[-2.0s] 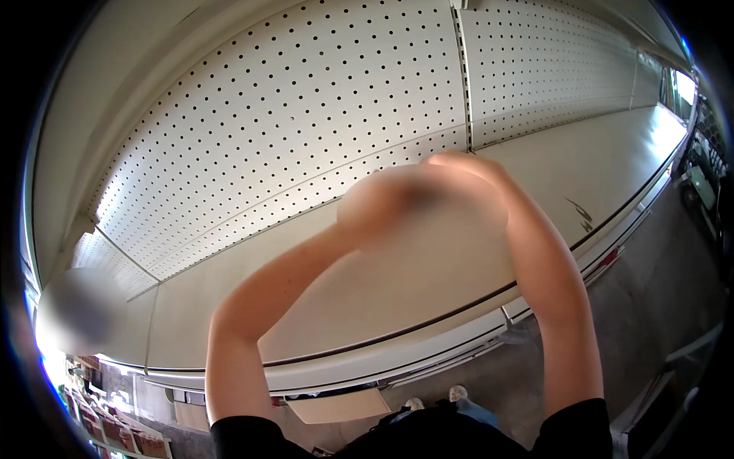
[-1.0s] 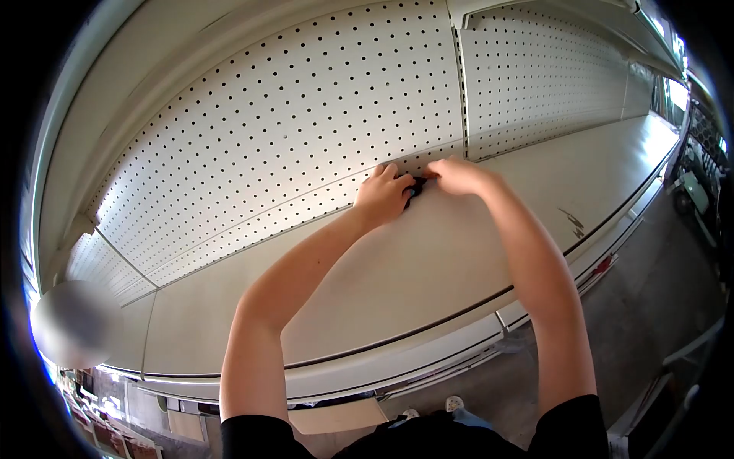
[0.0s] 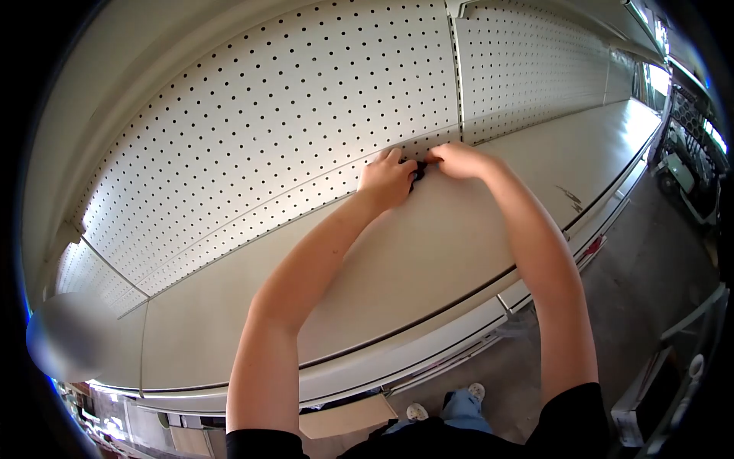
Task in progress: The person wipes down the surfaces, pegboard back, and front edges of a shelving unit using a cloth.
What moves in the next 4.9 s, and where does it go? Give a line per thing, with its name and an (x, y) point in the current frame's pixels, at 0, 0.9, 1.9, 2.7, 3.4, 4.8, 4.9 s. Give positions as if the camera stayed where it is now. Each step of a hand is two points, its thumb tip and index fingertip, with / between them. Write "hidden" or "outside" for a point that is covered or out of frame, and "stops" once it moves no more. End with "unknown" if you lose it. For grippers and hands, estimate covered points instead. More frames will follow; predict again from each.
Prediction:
dark brown cloth: (415, 172) (419, 178) (449, 190) (445, 174) (442, 161) (490, 190) (474, 171)
left hand: (409, 177)/(413, 169) (414, 183)/(420, 173) (438, 201)/(454, 188) (441, 181)/(449, 168) (437, 165)/(442, 154) (485, 201)/(494, 188) (469, 180)/(476, 167)
right hand: (445, 164)/(429, 160) (466, 177)/(453, 159) (471, 176)/(457, 159) (472, 150)/(473, 155) (481, 162)/(465, 155) (488, 157)/(471, 159) (485, 157)/(466, 157)

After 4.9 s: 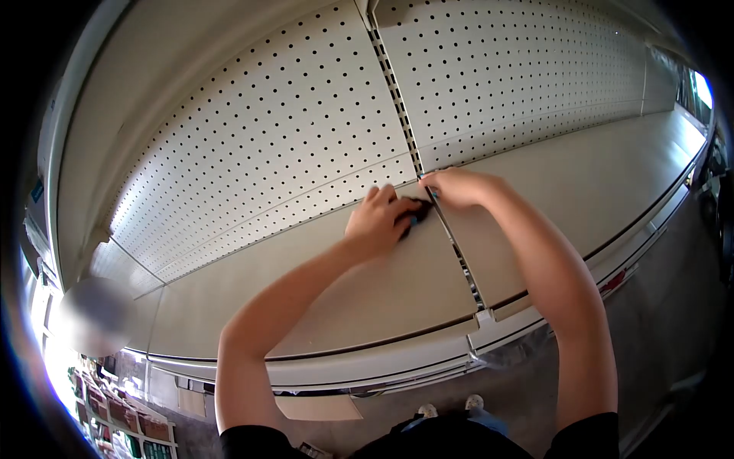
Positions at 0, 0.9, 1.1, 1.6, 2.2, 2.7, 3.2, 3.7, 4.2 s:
dark brown cloth: (413, 212) (430, 224) (423, 186) (444, 269) (423, 191) (434, 268) (400, 195) (394, 269) (347, 221)
left hand: (406, 222)/(415, 207) (417, 235)/(433, 222) (418, 188)/(423, 179) (429, 278)/(453, 265) (414, 200)/(425, 188) (419, 280)/(443, 267) (397, 205)/(405, 195) (386, 284)/(402, 271) (342, 229)/(350, 217)
right hand: (443, 190)/(425, 188) (446, 189)/(422, 181) (451, 185)/(428, 175) (446, 183)/(427, 179) (449, 178)/(426, 172) (449, 184)/(424, 176) (451, 180)/(424, 176) (448, 190)/(420, 185) (453, 186)/(424, 179)

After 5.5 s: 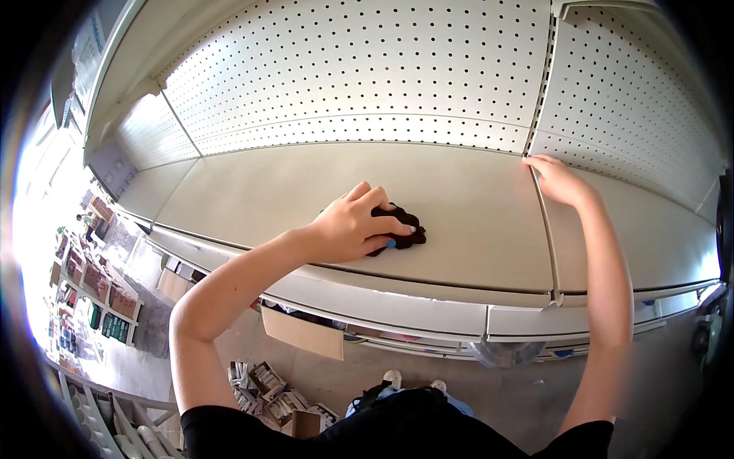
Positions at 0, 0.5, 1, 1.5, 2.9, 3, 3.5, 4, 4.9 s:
dark brown cloth: (397, 228) (449, 225) (527, 255) (401, 263) (354, 268) (358, 271) (514, 294) (371, 274) (388, 276)
left hand: (381, 241)/(406, 235) (458, 169)/(465, 169) (436, 186)/(445, 179) (419, 205)/(442, 201) (347, 282)/(356, 211) (348, 282)/(358, 214) (350, 280)/(362, 213) (351, 285)/(358, 217) (346, 278)/(359, 218)
right hand: (543, 178)/(524, 162) (451, 233)/(443, 156) (535, 269)/(527, 246) (403, 289)/(379, 271) (358, 288)/(337, 255) (364, 290)/(343, 259) (505, 308)/(499, 279) (363, 283)/(360, 264) (370, 275)/(376, 269)

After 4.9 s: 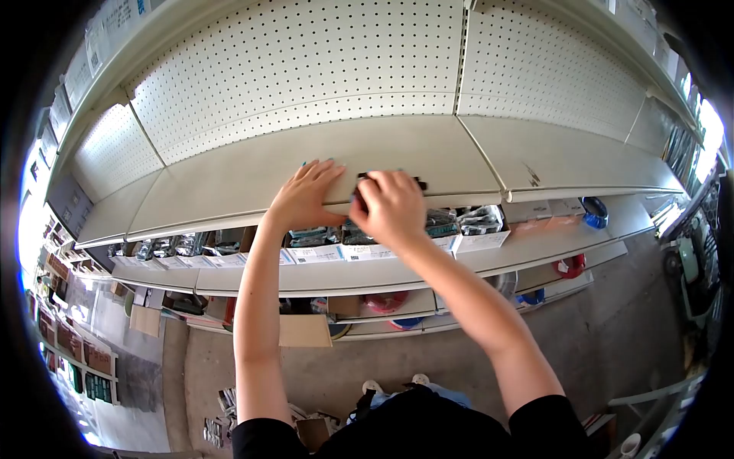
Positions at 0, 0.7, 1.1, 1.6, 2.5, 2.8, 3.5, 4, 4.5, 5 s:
dark brown cloth: (376, 192) (476, 187) (376, 193) (450, 190) (359, 196) (427, 184) (301, 192) (383, 183) (283, 192) (336, 197)
left hand: (336, 218)/(340, 166) (335, 219)/(339, 167) (334, 219)/(339, 167) (332, 219)/(339, 167) (337, 220)/(337, 167) (298, 196)/(295, 166) (263, 199)/(261, 178) (262, 199)/(263, 179) stops
right hand: (362, 196)/(366, 187) (470, 188)/(474, 177) (366, 198)/(368, 184) (445, 193)/(444, 178) (355, 204)/(351, 187) (423, 189)/(423, 174) (293, 202)/(293, 180) (378, 191)/(376, 171) (271, 205)/(274, 183) (336, 221)/(325, 176)

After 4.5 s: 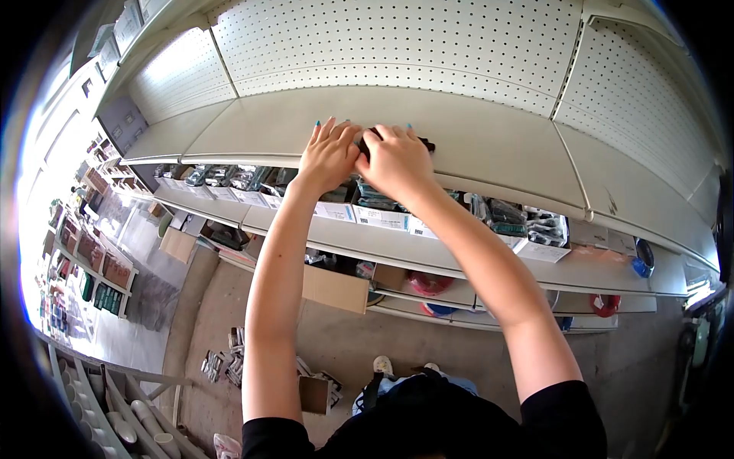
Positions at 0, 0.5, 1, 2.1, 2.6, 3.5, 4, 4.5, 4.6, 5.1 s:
dark brown cloth: (378, 146) (437, 166) (440, 163) (444, 165) (367, 153) (362, 154) (311, 148) (332, 151) (352, 152) (314, 145)
left hand: (351, 144)/(354, 128) (345, 148)/(354, 129) (352, 146)/(358, 128) (348, 148)/(354, 130) (347, 142)/(351, 111) (332, 178)/(332, 121) (293, 166)/(300, 120) (289, 169)/(298, 122) (289, 168)/(299, 122) (279, 157)/(283, 118)
right hand: (363, 156)/(370, 134) (429, 191)/(431, 142) (439, 188)/(435, 141) (436, 191)/(442, 141) (365, 168)/(360, 137) (364, 174)/(359, 131) (312, 170)/(309, 126) (338, 173)/(330, 127) (355, 177)/(348, 126) (309, 174)/(314, 120)

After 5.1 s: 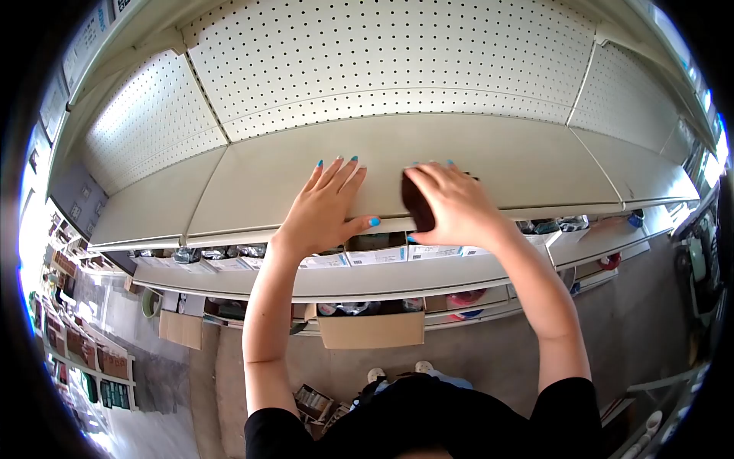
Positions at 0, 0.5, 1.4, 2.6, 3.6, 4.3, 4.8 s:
dark brown cloth: (421, 199) (369, 204) (353, 199) (373, 188) (386, 191) (352, 187) (421, 165)
left hand: (373, 219)/(358, 167) (369, 225)/(343, 162) (338, 194)/(334, 171) (323, 190)/(303, 154) (318, 186)/(307, 156) (292, 196)/(287, 167) (293, 202)/(287, 170)
right hand: (420, 233)/(414, 168) (366, 240)/(367, 175) (341, 237)/(345, 172) (365, 202)/(374, 162) (388, 210)/(378, 170) (341, 217)/(346, 164) (418, 175)/(428, 147)

